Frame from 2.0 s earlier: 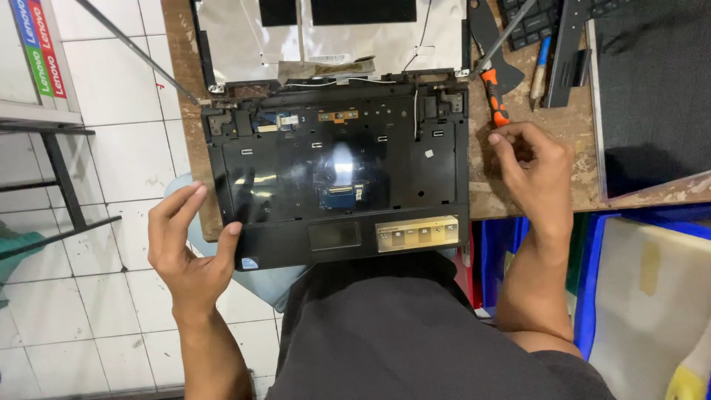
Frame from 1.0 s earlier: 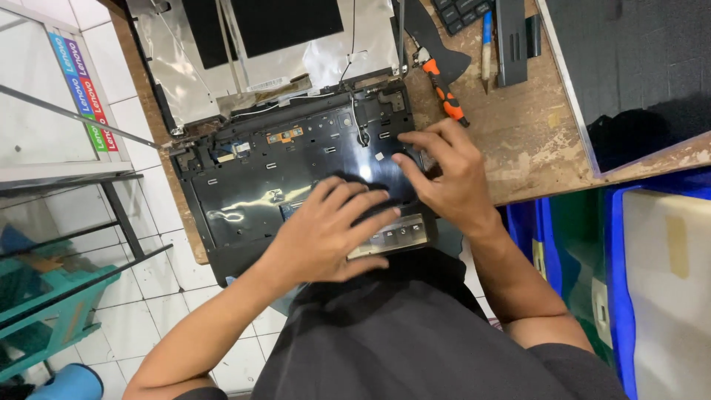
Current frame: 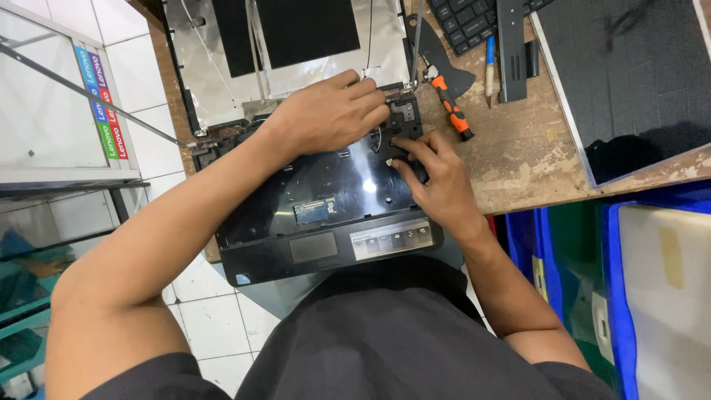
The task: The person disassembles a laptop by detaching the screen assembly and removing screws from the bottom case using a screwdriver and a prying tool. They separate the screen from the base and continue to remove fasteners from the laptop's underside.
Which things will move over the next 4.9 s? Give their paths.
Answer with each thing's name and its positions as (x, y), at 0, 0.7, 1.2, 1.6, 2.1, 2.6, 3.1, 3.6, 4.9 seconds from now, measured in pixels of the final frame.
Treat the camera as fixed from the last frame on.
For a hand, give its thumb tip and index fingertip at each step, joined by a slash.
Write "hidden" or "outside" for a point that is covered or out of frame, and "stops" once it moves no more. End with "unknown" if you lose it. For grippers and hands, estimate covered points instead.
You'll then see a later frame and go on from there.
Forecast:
foil-lined laptop screen lid: (289, 49) (289, 49) (289, 49) (289, 49) (289, 49) (289, 49) (289, 49) (289, 49) outside
left hand: (375, 115)/(371, 114) (355, 114)/(355, 101) (367, 112)/(367, 112) (360, 113)/(381, 117) (354, 95)/(363, 94) (330, 131)/(331, 100) (325, 188)/(330, 167) (259, 169)/(258, 162) (177, 24)/(166, 4)
right hand: (393, 163)/(394, 141) (384, 146)/(382, 127) (395, 129)/(392, 113) (390, 131)/(383, 125) (372, 138)/(375, 137) (366, 136)/(369, 141) (376, 117)/(376, 115) (359, 110)/(354, 94) outside

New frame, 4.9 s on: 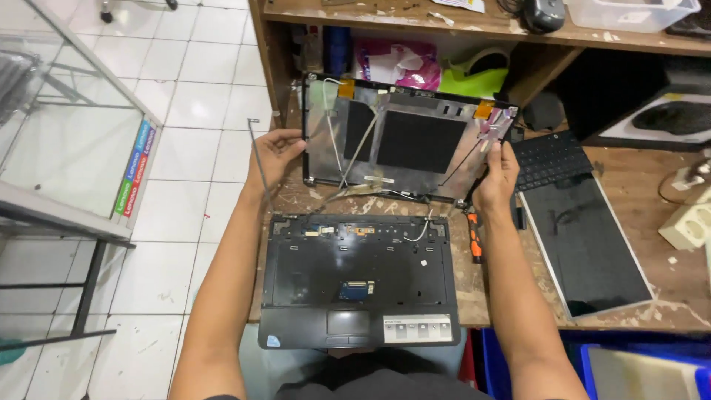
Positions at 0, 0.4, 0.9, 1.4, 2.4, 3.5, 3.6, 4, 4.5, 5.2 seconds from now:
foil-lined laptop screen lid: (402, 140) (398, 139) (410, 140) (405, 143) (404, 149) (366, 164) stops
left hand: (306, 143)/(302, 131) (299, 165)/(303, 166) (233, 157)/(239, 153) (309, 225)/(303, 221) (311, 212)/(311, 211) (328, 263)/(300, 227) (326, 260)/(299, 228) stops
right hand: (499, 143)/(486, 152) (497, 151)/(485, 156) (500, 154)/(492, 166) (496, 158)/(483, 155) (484, 152)/(485, 171) (427, 195)/(429, 195) (350, 235)/(340, 218) (313, 215)/(309, 215) (312, 219)/(316, 219) (307, 225)/(304, 224)

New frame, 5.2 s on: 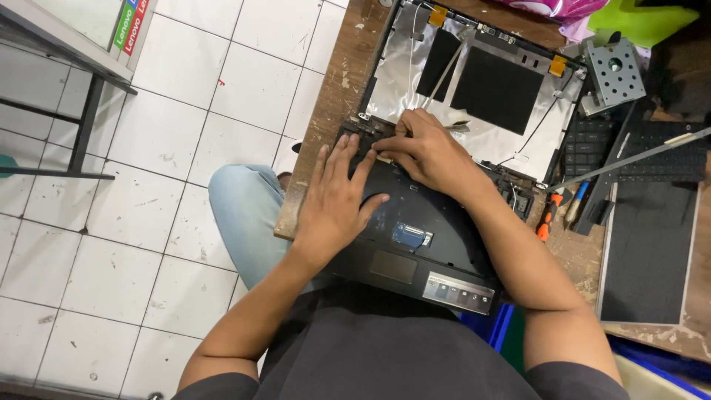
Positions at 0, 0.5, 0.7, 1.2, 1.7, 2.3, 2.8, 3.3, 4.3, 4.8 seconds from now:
foil-lined laptop screen lid: (473, 93) (473, 93) (473, 93) (473, 93) (473, 93) (458, 93) (500, 71) (642, 95) outside (633, 232)
left hand: (388, 196)/(373, 152) (393, 201)/(377, 160) (392, 202)/(378, 161) (390, 199)/(377, 156) (388, 193)/(378, 158) (355, 175)/(348, 156) (339, 168)/(340, 162) (336, 175)/(338, 165) (334, 177)/(341, 171) (328, 175)/(335, 172)
right hand: (384, 150)/(380, 147) (381, 144)/(381, 141) (394, 116)/(391, 114) (418, 83)/(412, 79) (512, 154)/(524, 133) (569, 125)/(562, 122) (626, 119)/(617, 112) outside (684, 360)/(673, 359) (623, 314)/(633, 312)

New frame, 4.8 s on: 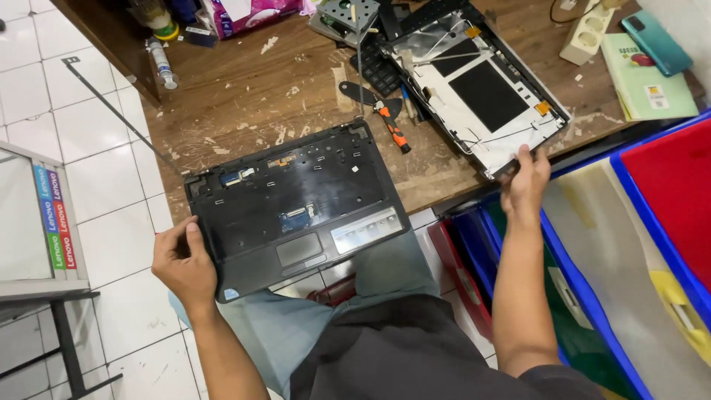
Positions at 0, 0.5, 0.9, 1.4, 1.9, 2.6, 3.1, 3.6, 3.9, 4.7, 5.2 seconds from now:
black laptop base: (294, 209) (296, 205) (303, 205) (309, 203) (311, 198) (309, 196) (300, 203) (295, 200) (288, 194) (292, 187) (293, 187)
left hand: (189, 225)/(194, 219) (193, 227)/(196, 220) (265, 291)/(208, 245) (257, 289)/(185, 255) (261, 282)/(193, 258) (260, 274)/(195, 252) (263, 281)/(201, 254) (251, 277)/(191, 240) (229, 275)/(194, 226) (242, 257)/(187, 221) (242, 260)/(186, 221)
right hand: (525, 148)/(536, 141) (492, 156)/(493, 153) (381, 177)/(389, 170) (382, 175)/(388, 169) (384, 167)/(389, 159) (382, 164)/(392, 162) (403, 151)/(410, 143) (384, 168)/(377, 160) (368, 181)/(376, 162) (369, 226)/(367, 195) (375, 230)/(394, 170)

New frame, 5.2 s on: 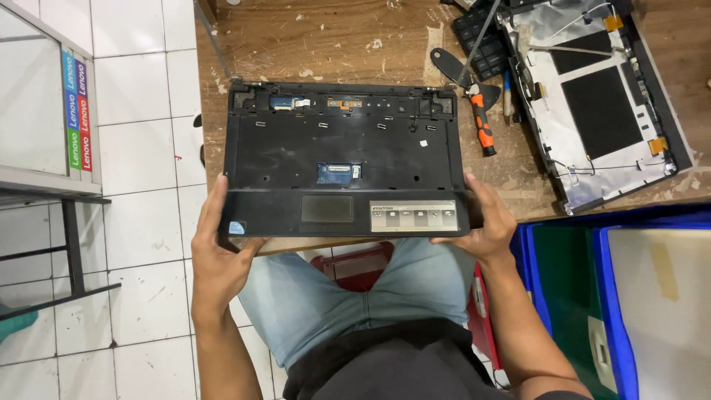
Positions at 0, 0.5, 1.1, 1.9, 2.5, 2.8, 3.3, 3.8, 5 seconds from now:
black laptop base: (343, 161) (341, 159) (324, 157) (329, 157) (301, 167) (288, 174) (289, 174) (289, 172) (268, 129)
black prying tool: (462, 76) (462, 76) (462, 76) (462, 76) (462, 76) (462, 76) (461, 77) (461, 78) (482, 171)
orange and black screwdriver: (481, 122) (481, 122) (481, 122) (481, 122) (481, 122) (481, 122) (423, 72) (437, 72) (437, 82)
left hand: (273, 234)/(222, 175) (270, 230)/(225, 171) (215, 188)/(220, 121) (359, 271)/(356, 274) (306, 265)/(305, 293) (293, 274)/(284, 298) (287, 277)/(279, 303) (303, 290)/(277, 302) (249, 224)/(252, 223)
right hand: (426, 238)/(470, 176) (425, 226)/(473, 180) (376, 262)/(419, 225) (386, 265)/(423, 239) (457, 227)/(456, 228) (464, 129)/(483, 119) (439, 59)/(443, 68) (471, 105)/(478, 77) (457, 181)/(467, 171)

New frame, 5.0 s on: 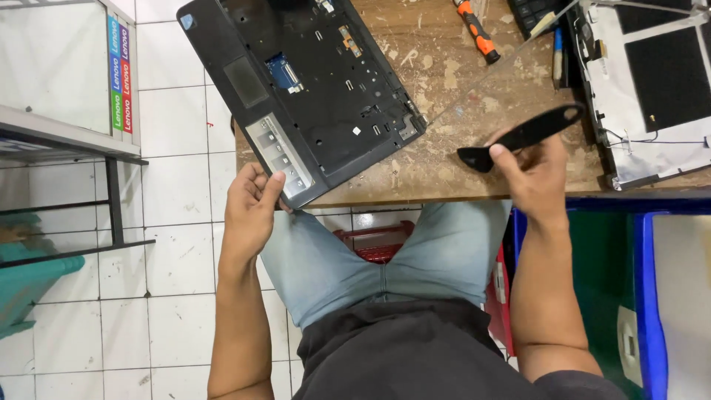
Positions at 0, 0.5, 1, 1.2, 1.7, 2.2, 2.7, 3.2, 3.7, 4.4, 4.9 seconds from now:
black prying tool: (522, 136) (421, 206) (402, 207) (401, 206) (383, 204) (373, 208) (373, 201) (381, 199) (388, 201) (436, 186) (403, 197)
left hand: (277, 176)/(279, 176) (320, 197)/(283, 171) (320, 195)/(284, 171) (320, 194)/(284, 169) (319, 198)/(283, 167) (326, 203)/(281, 162) (329, 189)/(281, 156) (332, 187)/(276, 162) (340, 179)/(277, 157) (338, 177)/(272, 156) (342, 172)/(261, 152)
right hand: (493, 144)/(506, 134) (416, 184)/(403, 190) (391, 176)/(386, 175) (397, 168)/(396, 171) (413, 157)/(402, 157) (406, 191)/(392, 170) (388, 173)/(397, 161) (393, 163)/(386, 167) (397, 159)/(391, 161) (445, 147)/(440, 145) (413, 155)/(404, 155)

